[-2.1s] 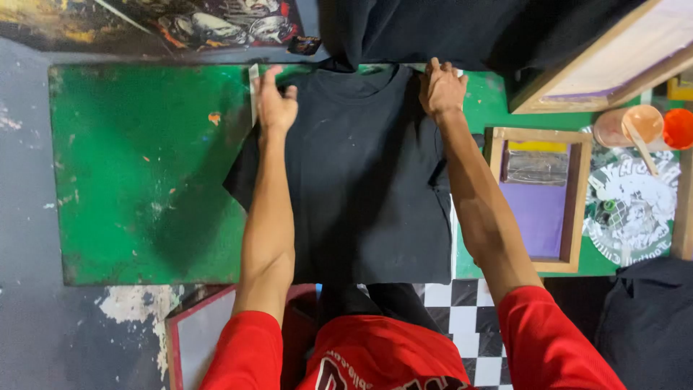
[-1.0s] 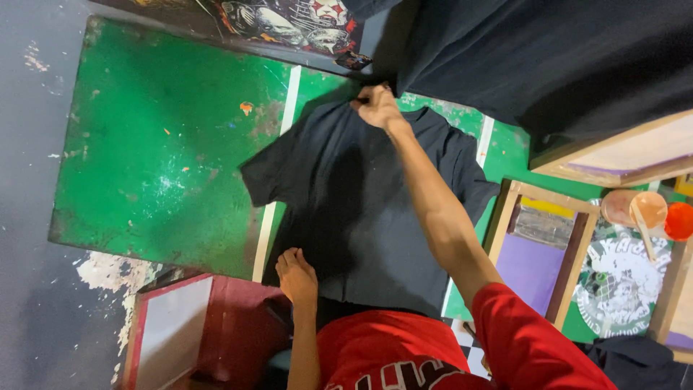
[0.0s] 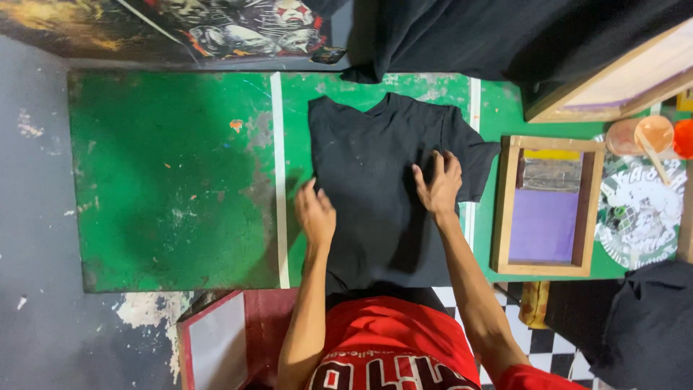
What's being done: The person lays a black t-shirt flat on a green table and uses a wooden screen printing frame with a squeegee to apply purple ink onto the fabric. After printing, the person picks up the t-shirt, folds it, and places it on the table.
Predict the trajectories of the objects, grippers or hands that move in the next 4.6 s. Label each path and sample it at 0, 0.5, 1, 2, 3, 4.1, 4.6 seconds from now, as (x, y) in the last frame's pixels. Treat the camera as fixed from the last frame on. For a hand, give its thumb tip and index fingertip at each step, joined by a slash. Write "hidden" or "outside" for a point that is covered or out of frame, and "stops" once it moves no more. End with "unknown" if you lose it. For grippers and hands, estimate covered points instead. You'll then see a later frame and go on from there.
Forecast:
black t-shirt: (381, 195) (384, 203) (384, 203) (392, 191) (398, 185) (389, 188) (382, 187)
left hand: (320, 191)/(314, 178) (351, 147)/(339, 126) (394, 126)/(397, 124) (446, 95)/(445, 89) (444, 82)/(446, 77) (458, 81)/(458, 70) (339, 272)/(325, 269)
right hand: (415, 166)/(433, 152) (411, 172)/(434, 145) (466, 233)/(489, 230) (478, 273)/(493, 274) (465, 275)/(469, 274) (449, 281)/(453, 280) (464, 279)/(455, 289)

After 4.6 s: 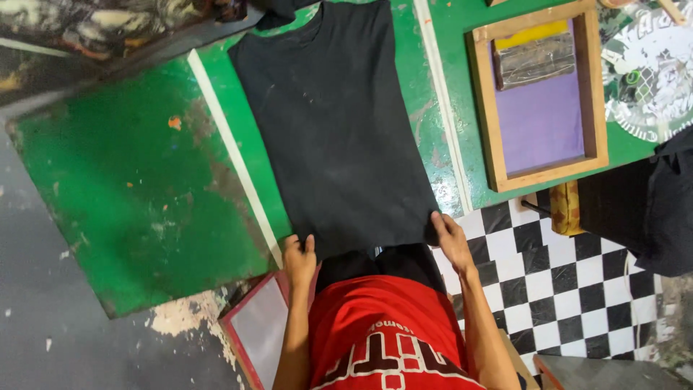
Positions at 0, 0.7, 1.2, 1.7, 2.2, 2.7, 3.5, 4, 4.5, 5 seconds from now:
black t-shirt: (338, 135) (340, 139) (327, 137) (329, 140) (329, 132) (327, 128) (330, 125) (329, 127) (355, 127) (355, 127)
left hand: (310, 236)/(298, 235) (293, 236)/(290, 233) (284, 225)/(272, 218) (297, 116)/(284, 93) (289, 94)/(271, 72) (306, 230)/(279, 222) (302, 231)/(284, 216) (321, 220)/(311, 197) (430, 184)/(425, 168) (514, 130)/(510, 120)
right hand: (433, 212)/(430, 223) (427, 218)/(437, 223) (414, 196)/(431, 190) (356, 115)/(371, 85) (333, 86)/(337, 55) (408, 199)/(427, 176) (412, 207)/(432, 186) (410, 211)/(422, 180) (521, 172)/(541, 145) (591, 121)/(596, 108)

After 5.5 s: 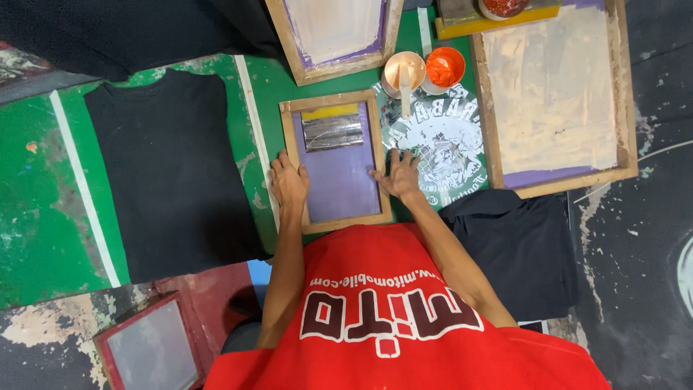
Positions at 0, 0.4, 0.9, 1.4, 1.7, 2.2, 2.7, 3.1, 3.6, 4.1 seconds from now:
small wooden screen printing frame with purple mesh: (337, 160) (333, 164) (241, 181) (184, 178) (184, 175) stops
left hand: (301, 167)/(284, 152) (295, 169)/(283, 166) (203, 190)/(194, 184) (151, 188)/(145, 183) (153, 184)/(147, 180) (148, 185)/(143, 181) stops
right hand: (371, 174)/(392, 155) (371, 177)/(384, 161) (280, 193)/(295, 184) (216, 192)/(233, 187) (214, 191)/(231, 184) (214, 184)/(232, 179) stops

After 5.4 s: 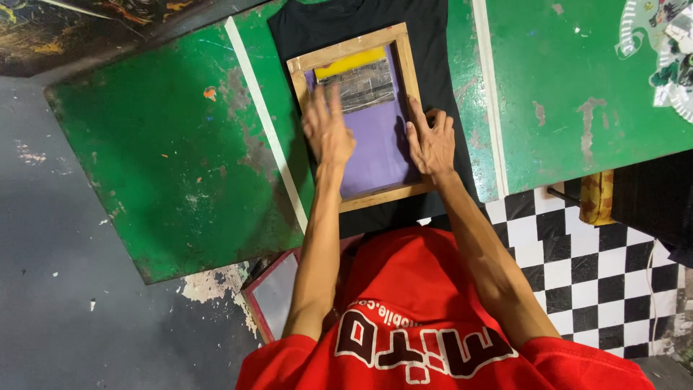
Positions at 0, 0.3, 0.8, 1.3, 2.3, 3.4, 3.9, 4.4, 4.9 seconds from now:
squeegee with yellow blade: (354, 80) (354, 79) (348, 79) (357, 138) (347, 100) (348, 101) (352, 143) (345, 93) (360, 184)
left hand: (346, 131)/(333, 84) (346, 115)/(359, 70) (344, 114)/(352, 70) (356, 160)/(364, 123) (347, 121)/(353, 84) (348, 123)/(354, 87) (355, 171)/(359, 129) (345, 114)/(352, 79) (363, 203)/(367, 170)
right hand: (410, 124)/(412, 98) (411, 121)/(411, 96) (405, 122)/(404, 96) (403, 122)/(403, 99) (401, 127)/(400, 104) stops

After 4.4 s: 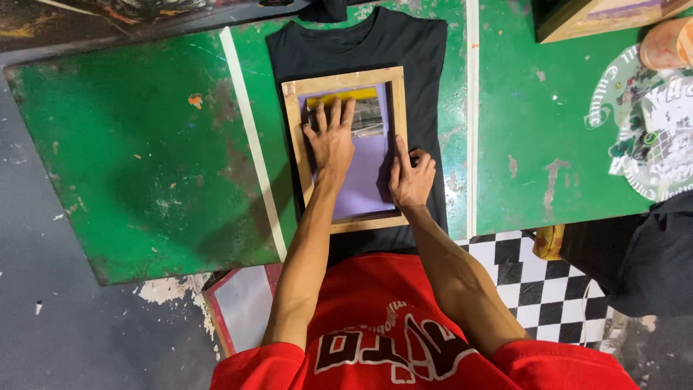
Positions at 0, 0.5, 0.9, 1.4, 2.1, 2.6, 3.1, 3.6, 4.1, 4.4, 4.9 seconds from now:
squeegee with yellow blade: (345, 114) (351, 207) (344, 112) (346, 152) (343, 126) (342, 114) stops
left hand: (341, 132)/(353, 100) (350, 222)/(358, 190) (342, 130)/(352, 95) (345, 166)/(354, 133) (340, 141)/(351, 107) (333, 170)/(330, 132) (334, 221)/(319, 198) (325, 228)/(312, 212) (323, 227)/(317, 208) stops
right hand: (396, 159)/(398, 137) (397, 158)/(397, 136) (396, 158)/(397, 137) (395, 156)/(396, 135) (393, 156)/(395, 135) (397, 153)/(398, 132) (377, 207)/(390, 163) (395, 219)/(394, 203) (400, 232)/(399, 211) stops

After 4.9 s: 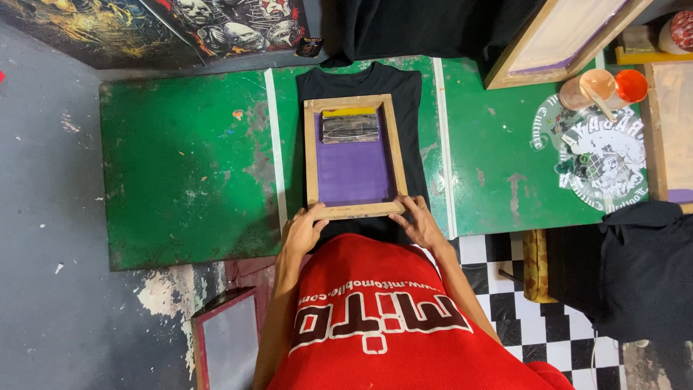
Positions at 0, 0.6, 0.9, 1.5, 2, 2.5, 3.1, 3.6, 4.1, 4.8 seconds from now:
squeegee with yellow blade: (350, 126) (350, 126) (350, 126) (350, 126) (350, 126) (350, 126) (352, 123) (349, 124) (349, 185) (345, 121)
left hand: (327, 221)/(324, 205) (326, 220)/(324, 205) (327, 221)/(324, 206) (327, 219)/(325, 203) (329, 224)/(326, 209) (331, 227)/(329, 214) (349, 158)/(356, 122) (348, 158)/(353, 123) (349, 215)/(355, 186) (345, 144)/(350, 123)
right hand: (391, 216)/(393, 199) (391, 215)/(394, 199) (392, 216)/(394, 198) (392, 214)/(395, 198) (392, 218)/(395, 205) (388, 223)/(391, 207) (388, 168)/(391, 153) stops

